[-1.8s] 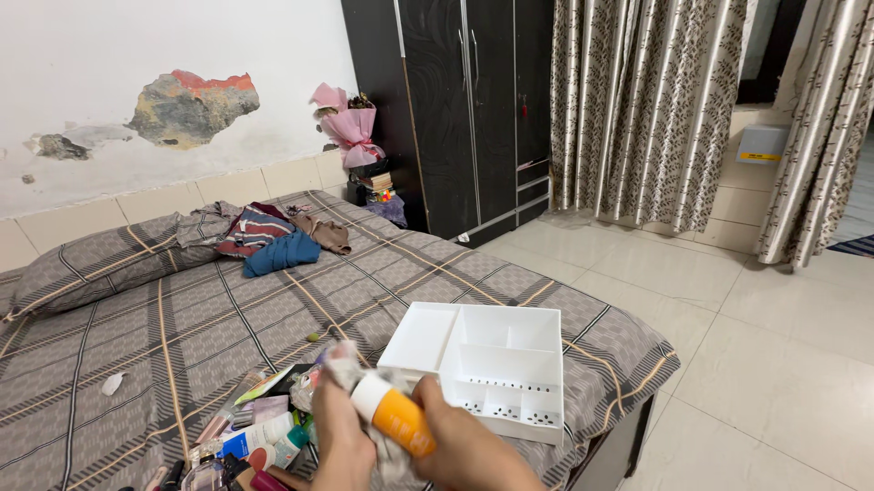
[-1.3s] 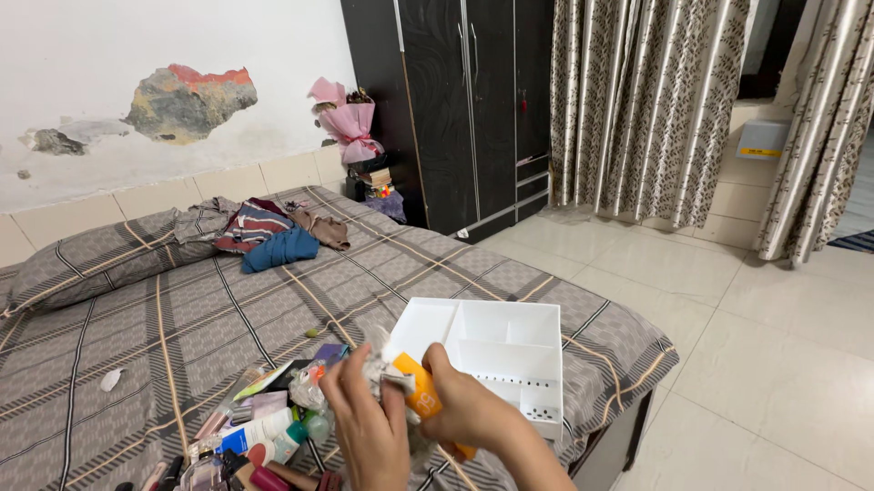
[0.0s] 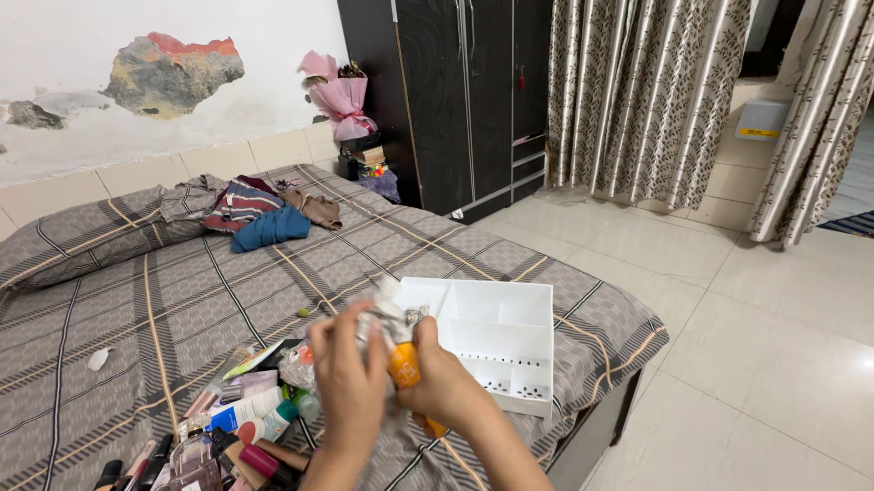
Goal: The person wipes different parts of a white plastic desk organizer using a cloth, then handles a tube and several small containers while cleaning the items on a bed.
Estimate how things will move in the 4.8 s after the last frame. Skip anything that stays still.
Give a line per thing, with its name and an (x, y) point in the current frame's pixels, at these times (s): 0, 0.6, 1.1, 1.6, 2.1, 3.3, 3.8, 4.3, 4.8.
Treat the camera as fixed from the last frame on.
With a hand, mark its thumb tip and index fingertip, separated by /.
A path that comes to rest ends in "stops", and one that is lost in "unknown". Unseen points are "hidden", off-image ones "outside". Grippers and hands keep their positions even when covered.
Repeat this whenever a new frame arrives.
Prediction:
orange sunscreen tube with white cap: (406, 370) (402, 376) (416, 368) (425, 376) (431, 334) (413, 355) (407, 367) (378, 411) (395, 402)
grey-white patterned cloth: (384, 334) (371, 353) (393, 440) (401, 428) (376, 416) (330, 417) (350, 432) (304, 456) (388, 404)
left hand: (383, 332)/(372, 305) (360, 328)/(356, 307) (397, 384)/(404, 316) (401, 394)/(404, 331) (406, 359)/(400, 329) (355, 360)/(357, 332) (388, 361)/(386, 348) (355, 380)/(351, 399) (379, 343)/(365, 350)
right hand: (400, 396)/(418, 339) (405, 420)/(413, 362) (389, 401)/(407, 336) (415, 353)/(425, 343) (508, 273)/(504, 255) (456, 391)/(429, 350) (441, 413)/(442, 355) (390, 455)/(404, 396) (388, 412)/(398, 387)

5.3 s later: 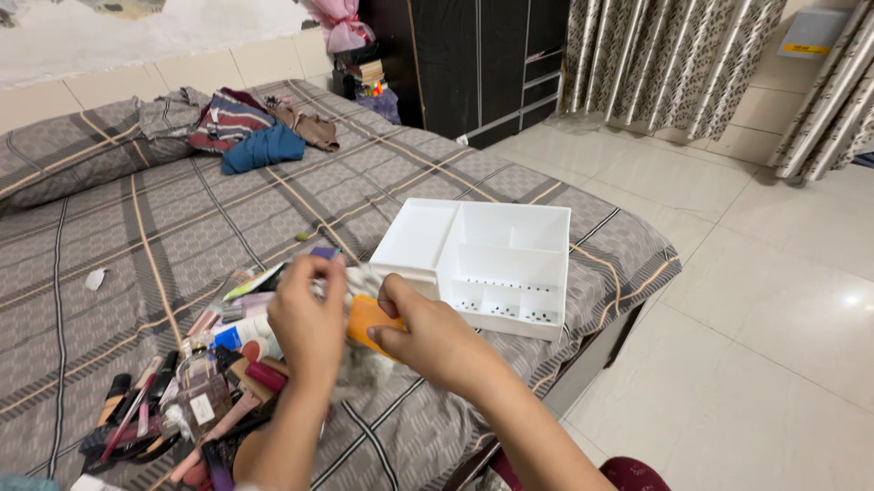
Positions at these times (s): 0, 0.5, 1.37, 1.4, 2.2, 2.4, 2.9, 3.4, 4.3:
orange sunscreen tube with white cap: (373, 325) (389, 353) (401, 338) (400, 339) (419, 347) (431, 363) (405, 327) (411, 335) (422, 351)
grey-white patterned cloth: (355, 348) (327, 383) (388, 373) (387, 373) (403, 340) (409, 321) (421, 335) (404, 318) (349, 325)
left hand: (336, 254)/(327, 267) (321, 329)/(306, 321) (382, 366)/(381, 345) (379, 361)/(378, 341) (400, 325)/(410, 311) (416, 352)/(424, 340) (426, 358)/(433, 351) (417, 356)/(425, 335) (409, 365)/(421, 330)
right hand: (372, 334)/(391, 311) (394, 369)/(409, 344) (407, 377)/(404, 357) (405, 375)/(402, 356) (418, 366)/(433, 350) (425, 369)/(430, 349) (430, 369)/(439, 345) (425, 364)/(435, 350) (464, 380)/(447, 378)

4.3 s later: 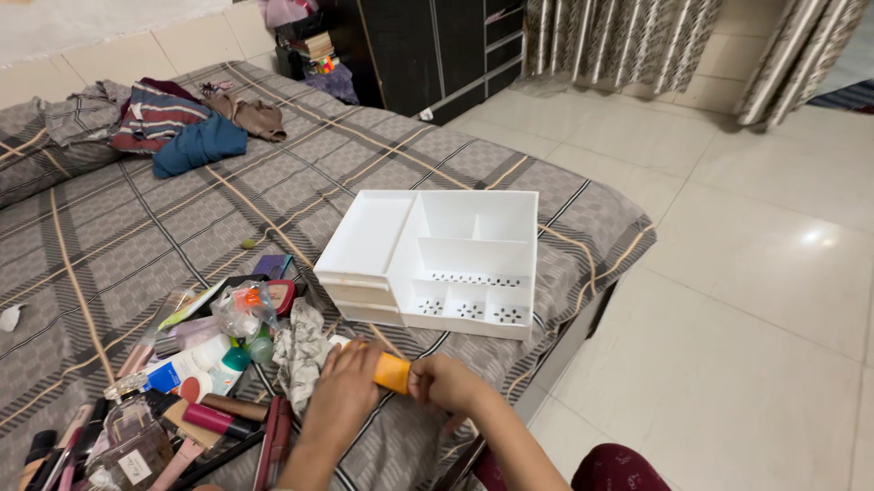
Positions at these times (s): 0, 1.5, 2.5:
orange sunscreen tube with white cap: (385, 370) (374, 389) (366, 399)
grey-white patterned cloth: (300, 352) (305, 343) (336, 336)
left hand: (372, 386)/(382, 347) (318, 372)/(297, 352) (335, 361)/(327, 340)
right hand: (434, 394)/(416, 395) (427, 394)/(420, 379) (409, 413)/(409, 409)

